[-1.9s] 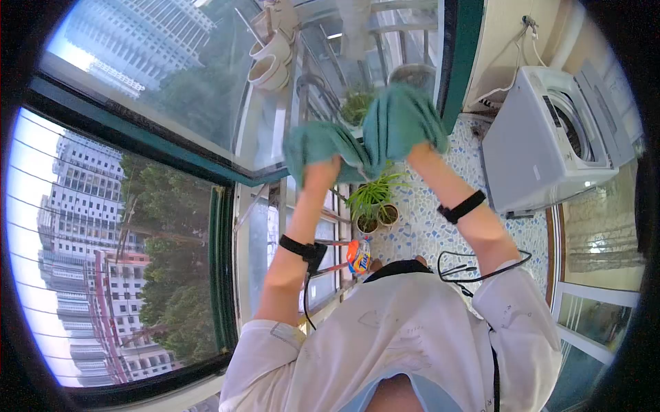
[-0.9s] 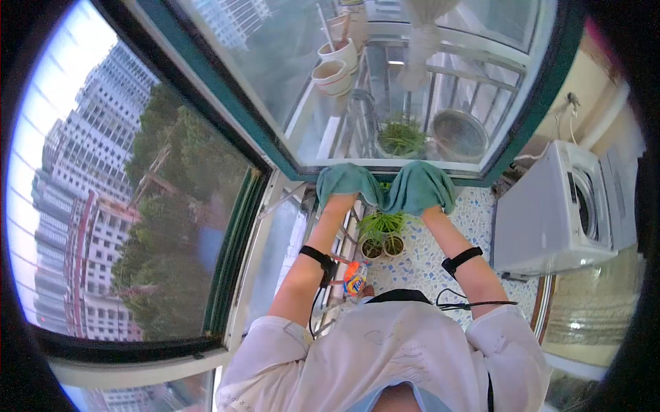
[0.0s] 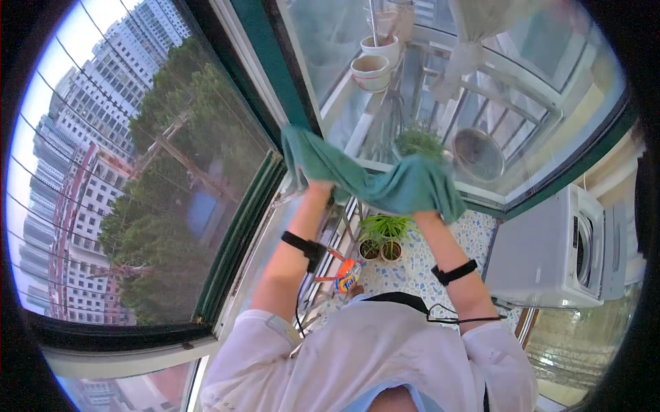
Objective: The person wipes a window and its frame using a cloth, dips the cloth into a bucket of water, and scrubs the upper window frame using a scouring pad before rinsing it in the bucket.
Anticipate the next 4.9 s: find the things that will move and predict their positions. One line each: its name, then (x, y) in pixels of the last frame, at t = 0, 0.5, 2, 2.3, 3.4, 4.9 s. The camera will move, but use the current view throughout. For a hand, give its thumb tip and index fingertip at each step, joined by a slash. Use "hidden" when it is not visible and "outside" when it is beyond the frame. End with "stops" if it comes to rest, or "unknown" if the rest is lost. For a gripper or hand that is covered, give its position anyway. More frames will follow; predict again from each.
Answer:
green cloth: (382, 188) (400, 177) hidden hidden hidden (447, 233)
green and white framed window sash: (443, 67) (453, 13) outside outside hidden (416, 114)
left hand: (314, 146)/(317, 137) (356, 161)/(348, 144) unknown
right hand: (397, 179)/(403, 163) (415, 162)/(429, 149) unknown

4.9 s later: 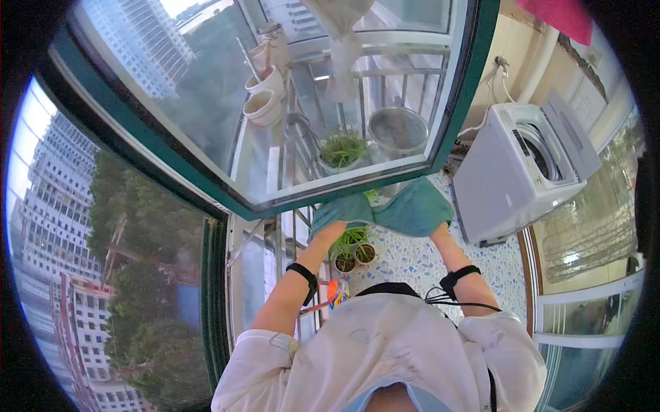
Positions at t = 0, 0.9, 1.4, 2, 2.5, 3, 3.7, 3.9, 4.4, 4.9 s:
green cloth: (392, 213) (464, 183) (464, 164) (413, 187) (432, 138) (431, 197) (440, 148) (447, 165) (447, 260) (407, 326)
green and white framed window sash: (289, 67) (289, 67) (289, 67) (289, 67) (289, 67) (289, 67) (322, 121) (321, 132) (237, 253) (241, 351)
left hand: (353, 215)/(349, 211) (474, 211)/(467, 194) (420, 236)/(414, 217) (395, 267)/(389, 249) (376, 285)/(371, 265) (385, 290)/(378, 270) (453, 265)/(449, 247) (457, 278)/(456, 262) (482, 316)/(486, 320) (415, 393)/(415, 404)
right hand: (405, 210)/(407, 198) (446, 184)/(446, 170) (460, 151)/(452, 148) (386, 190)/(385, 182) (399, 114)/(395, 109) (425, 183)/(426, 171) (429, 139)/(419, 127) (433, 163)/(418, 148) (441, 278)/(430, 279) (395, 341)/(391, 346)

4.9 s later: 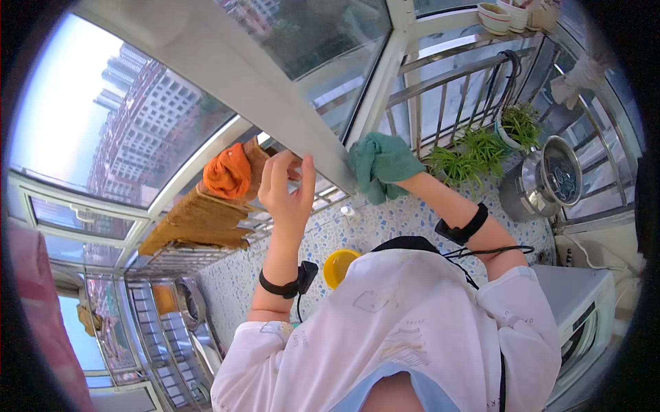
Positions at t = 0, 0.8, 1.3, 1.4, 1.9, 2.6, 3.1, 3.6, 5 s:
green cloth: (382, 165) (349, 103) (329, 116) (333, 112) (401, 31) (324, 125) (242, 38) (312, 97) outside
green and white framed window sash: (304, 46) (294, 60) (301, 57) (300, 57) (304, 55) (299, 41) (321, 8) outside outside
left hand: (309, 153)/(296, 151) (264, 150)/(259, 149) (245, 135)/(243, 136) (246, 135)/(243, 135) (248, 134)/(246, 138) (250, 134)/(246, 134) (252, 133)/(247, 133) (249, 132)/(245, 134) (246, 131)/(241, 133)
right hand: (363, 156)/(357, 155) (321, 111)/(321, 109) (304, 127)/(303, 127) (308, 121)/(308, 122) (381, 29)/(381, 29) (302, 129)/(301, 126) (194, 26)/(198, 20) (294, 109)/(292, 106) (155, 1)/outside

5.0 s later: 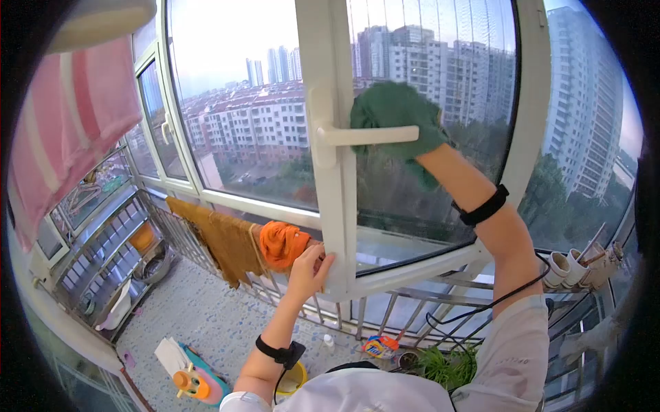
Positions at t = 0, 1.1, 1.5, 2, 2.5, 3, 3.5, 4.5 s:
green cloth: (397, 116) (479, 39) (513, 104) (500, 188) (472, 250) (397, 287) (406, 349) outside
green and white framed window sash: (433, 93) (432, 92) (436, 90) (440, 103) (440, 166) (426, 208) (405, 254) (523, 322)
left hand: (332, 254)/(328, 251) (326, 213)/(316, 222) (327, 213)/(318, 220) (324, 212)/(318, 219) (323, 213)/(314, 220) (335, 237)/(322, 242) (373, 321)/(364, 304) unknown
right hand: (367, 118)/(364, 109) (467, 8)/(466, 13) (508, 69)/(507, 70) (492, 171)/(495, 170) (468, 235)/(466, 238) (376, 282)/(379, 281) (380, 322)/(387, 319) outside

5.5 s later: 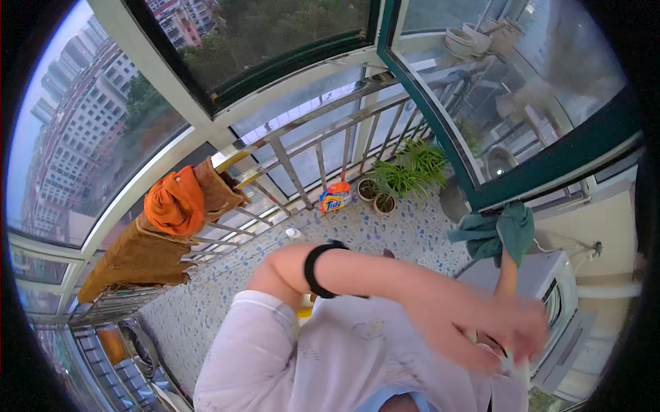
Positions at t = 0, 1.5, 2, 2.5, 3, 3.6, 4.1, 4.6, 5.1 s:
green cloth: (498, 233) (502, 159) (450, 214) (460, 245) (511, 271) (553, 282) (514, 298) (520, 287) (485, 281)
green and white framed window sash: (516, 77) (522, 105) (521, 119) stops
left hand: (493, 361)/(516, 349) (297, 236)/(301, 230) (290, 242)/(293, 235) (309, 249)/(312, 241) (372, 279)/(372, 267) (387, 313)/(386, 301) (359, 330)/(357, 319) (373, 320)/(368, 308) (375, 328)/(370, 318)
right hand: (515, 206)/(512, 211) (484, 132)/(494, 130) (434, 212)/(443, 202) (437, 239)/(445, 227) (481, 246)/(485, 232) (519, 233)/(532, 222) (471, 253)/(467, 245) (478, 251)/(473, 247) (451, 264)/(448, 255)

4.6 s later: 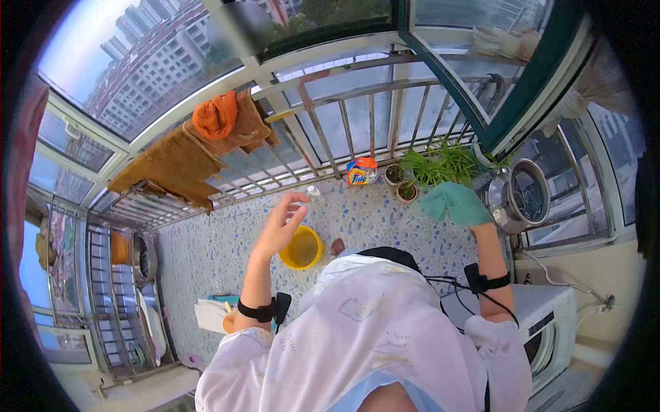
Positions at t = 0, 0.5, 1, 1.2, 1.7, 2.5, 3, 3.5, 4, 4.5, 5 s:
green cloth: (454, 204) (430, 214) (322, 219) (279, 219) (263, 238) (282, 246) (296, 251) stops
yellow bucket: (301, 248) (301, 248) (301, 248) (301, 248) (301, 248) (301, 248) (299, 246) (295, 246) (294, 246) (295, 244) (284, 243)
steel scouring pad: hidden hidden hidden hidden hidden hidden hidden hidden hidden (297, 255) (288, 236)
left hand: (305, 207)/(306, 197) (306, 221)/(308, 214) (249, 247)/(249, 239) (239, 254)/(239, 251) (273, 267)/(271, 268) (280, 256)/(272, 253) (284, 256)/(278, 250) (283, 256)/(278, 250) (283, 256)/(278, 250) (284, 257)/(278, 251) (273, 258)/(273, 255)
right hand: (442, 199)/(437, 193) (422, 220)/(421, 211) (346, 230)/(347, 223) (310, 239)/(312, 233) (292, 250)/(295, 248) (303, 249)/(300, 243) (306, 252)/(311, 251) (305, 250)/(303, 247) (306, 262)/(306, 260) (298, 257)/(295, 250) (284, 241)/(288, 233)

